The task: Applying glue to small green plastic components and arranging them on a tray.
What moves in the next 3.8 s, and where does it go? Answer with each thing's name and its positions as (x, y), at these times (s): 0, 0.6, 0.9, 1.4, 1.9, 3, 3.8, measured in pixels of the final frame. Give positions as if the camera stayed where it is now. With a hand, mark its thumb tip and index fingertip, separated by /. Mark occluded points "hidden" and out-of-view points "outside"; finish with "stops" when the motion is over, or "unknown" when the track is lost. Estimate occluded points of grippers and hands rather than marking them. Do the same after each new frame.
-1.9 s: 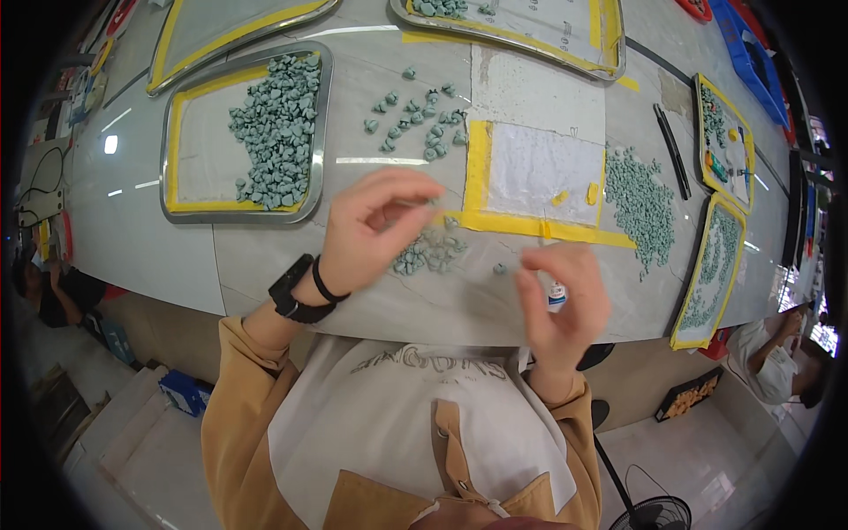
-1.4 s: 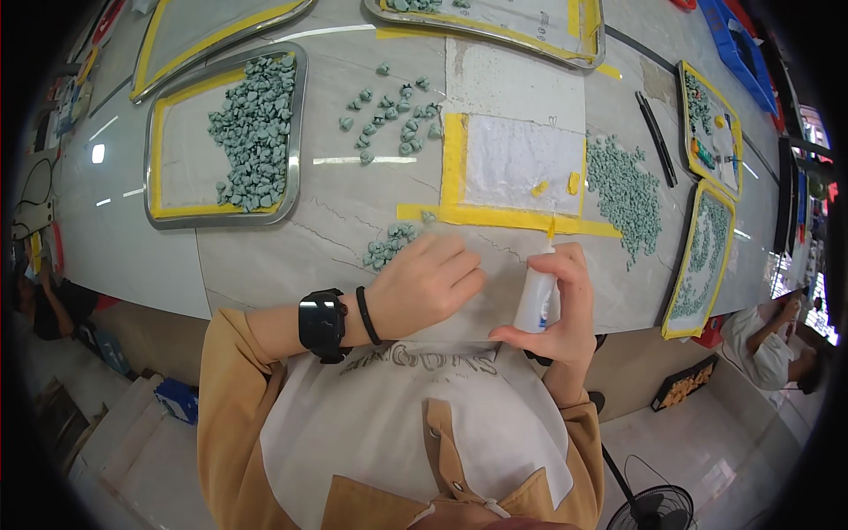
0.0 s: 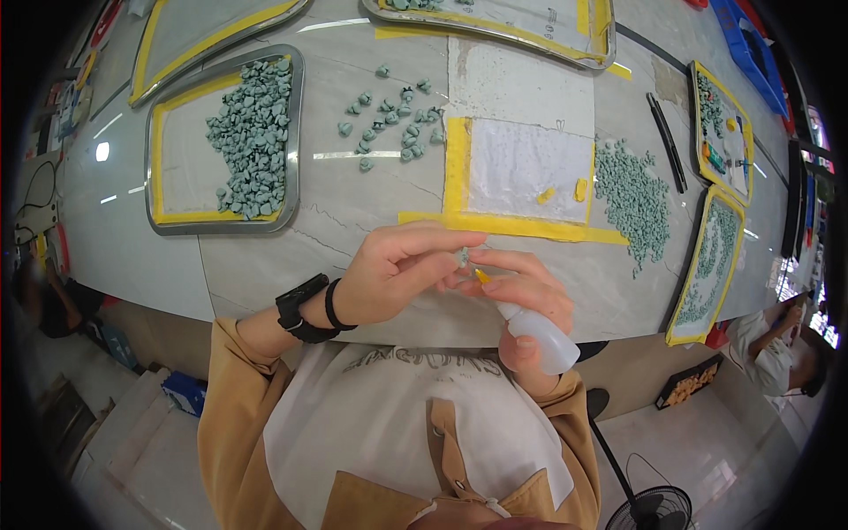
white glue bottle with yellow nozzle: (534, 331) (534, 333) (502, 272) (517, 279) stops
small green plastic component: (462, 256) (459, 255) (445, 257) (450, 278) (446, 284) (443, 302) (443, 300)
left hand: (440, 257)/(477, 238) (438, 254)/(472, 238) (431, 256)/(455, 245) (438, 270)/(457, 259) (434, 279)/(454, 259) (427, 298)/(461, 271) (426, 298)/(461, 269)
right hand: (526, 357)/(485, 282) (521, 346)/(489, 281) (517, 261)/(512, 227) (634, 283)/(641, 281) (631, 278)/(637, 280) (470, 293)/(486, 281) (475, 288)/(492, 282)

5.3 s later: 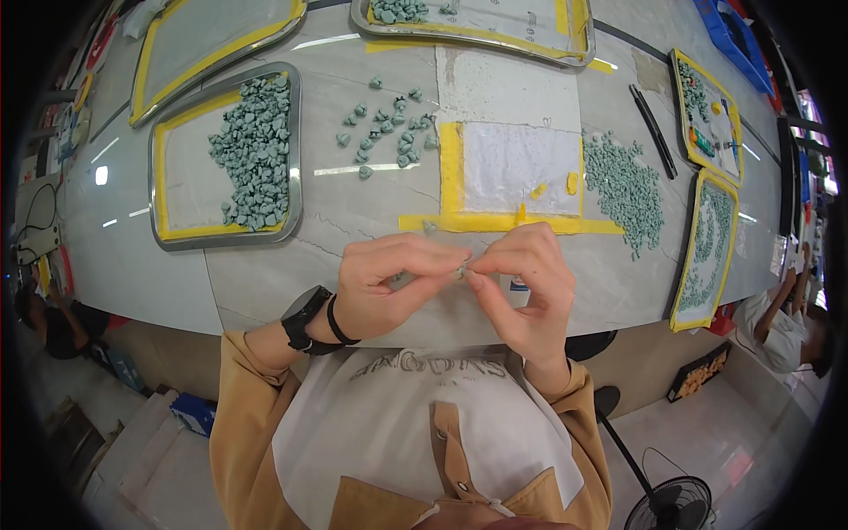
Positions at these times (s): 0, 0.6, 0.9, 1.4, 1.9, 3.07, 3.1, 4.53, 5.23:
white glue bottle with yellow nozzle: (518, 277) (518, 277) (518, 277) (518, 277) hidden (504, 272) (504, 271) (531, 318) (537, 324)
small green plastic component: (461, 270) (458, 264) (456, 265) (461, 266) (426, 263) (413, 173) stops
small green plastic component: (429, 227) (429, 227) (429, 227) (429, 227) (429, 227) hidden hidden hidden (454, 245)
left hand: (439, 275)/(454, 266) (435, 271)/(450, 262) (437, 271)/(453, 259) (443, 268)/(462, 254) (420, 265)/(437, 252) (419, 234)/(440, 221) (418, 233)/(440, 219) unknown
right hand: (477, 275)/(481, 265) (475, 274)/(482, 258) (476, 274)/(477, 264) (474, 273)/(480, 263) (458, 275)/(464, 263) (495, 301)/(502, 240) (491, 300)/(500, 240) (513, 324)/(482, 269) (504, 301)/(496, 272)

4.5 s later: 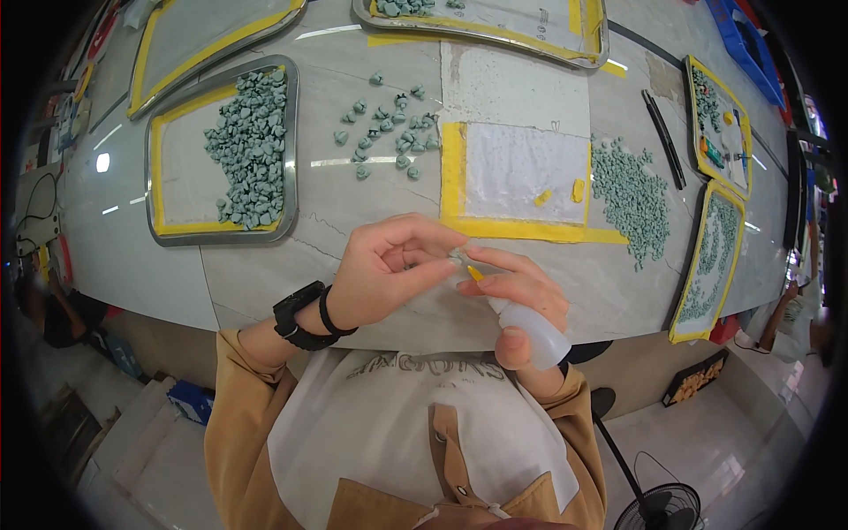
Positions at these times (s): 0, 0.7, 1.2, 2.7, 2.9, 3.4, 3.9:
white glue bottle with yellow nozzle: (529, 331) (533, 336) (508, 279) stops
small green plastic component: hidden (451, 252) (434, 249) (433, 297) (424, 255) (448, 264) (446, 258)
right hand: (509, 340)/(481, 279) (501, 314)/(494, 283) (626, 278)/(633, 266) (461, 298)/(471, 290) (462, 287)/(475, 279) (460, 272)/(463, 268) (460, 264)/(471, 255)

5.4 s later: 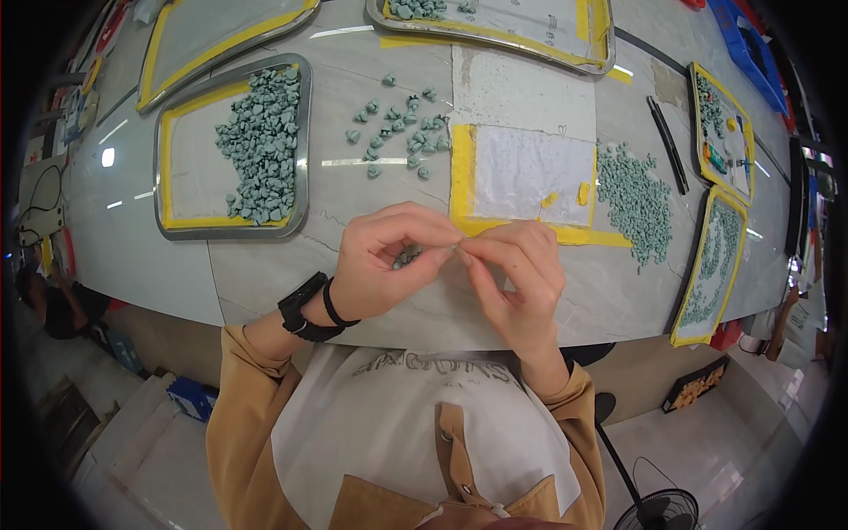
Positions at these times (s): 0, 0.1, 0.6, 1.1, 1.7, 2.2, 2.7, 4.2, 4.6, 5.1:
white glue bottle with yellow nozzle: (509, 280) (509, 280) (509, 280) (535, 338) (522, 333) (542, 328) (539, 328) (506, 287) stops
small green plastic component: (457, 246) (453, 247) (417, 196) stops
small green plastic component: hidden hidden hidden (439, 252) (434, 252) (460, 252) (459, 251) (443, 256) (453, 266) (467, 267)
left hand: (436, 253)/(455, 237) (436, 243)/(453, 226) (443, 273)/(468, 260) (432, 265)/(455, 240) (423, 261)/(440, 231) (444, 265)/(461, 236) (444, 265)/(461, 237) (428, 264)/(447, 244) (438, 274)/(458, 252) (449, 275)/(473, 252)
right hand: (473, 257)/(473, 246) (474, 256)/(475, 243) (516, 310)/(545, 246) (485, 366)/(524, 290) (494, 361)/(492, 281) (530, 352)/(493, 277) (520, 339)/(493, 278) (641, 279)/(645, 278) (621, 286)/(627, 287) (479, 276)/(487, 264)

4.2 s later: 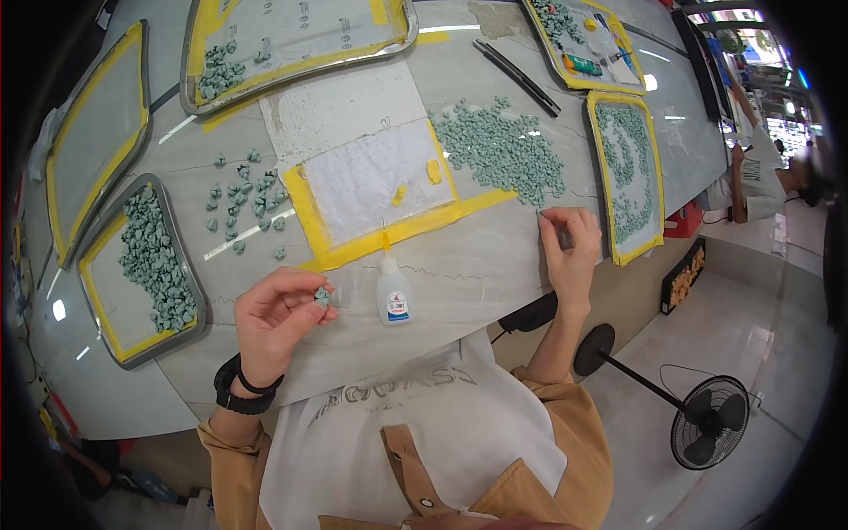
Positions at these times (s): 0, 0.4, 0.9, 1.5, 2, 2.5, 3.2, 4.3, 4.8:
small green plastic component: (322, 295) (335, 300) (347, 295) (344, 299) (345, 298) (342, 292) (338, 294) hidden hidden
left hand: (313, 308)/(319, 283) (324, 313)/(330, 286) (334, 309)/(344, 280) (335, 311)/(339, 284) (331, 306)/(338, 287) (327, 306)/(332, 282) (323, 307)/(325, 292) (306, 276)/(304, 261) (330, 287)/(333, 276)
right hand: (549, 220)/(552, 218) (522, 239)/(527, 237) (359, 299)/(353, 288) (366, 300)/(356, 292) (359, 300)/(354, 293) (357, 296)/(353, 288) (348, 297)/(345, 291) outside (419, 330)/(389, 255)

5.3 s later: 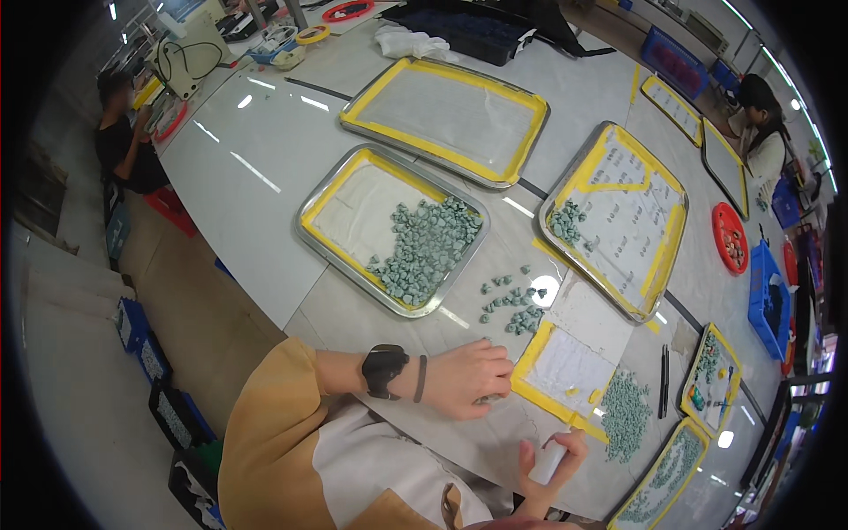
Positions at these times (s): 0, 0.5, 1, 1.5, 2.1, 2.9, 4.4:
left hand: (486, 403)/(496, 397) (484, 407)/(490, 404) (506, 412)/(516, 415) (504, 411)/(518, 411) (508, 406)/(523, 401) (512, 398)/(527, 395) (495, 401)/(515, 389)
right hand: (514, 444)/(553, 428) (527, 442)/(561, 416) (538, 450)/(575, 427) (554, 457)/(585, 438) unknown

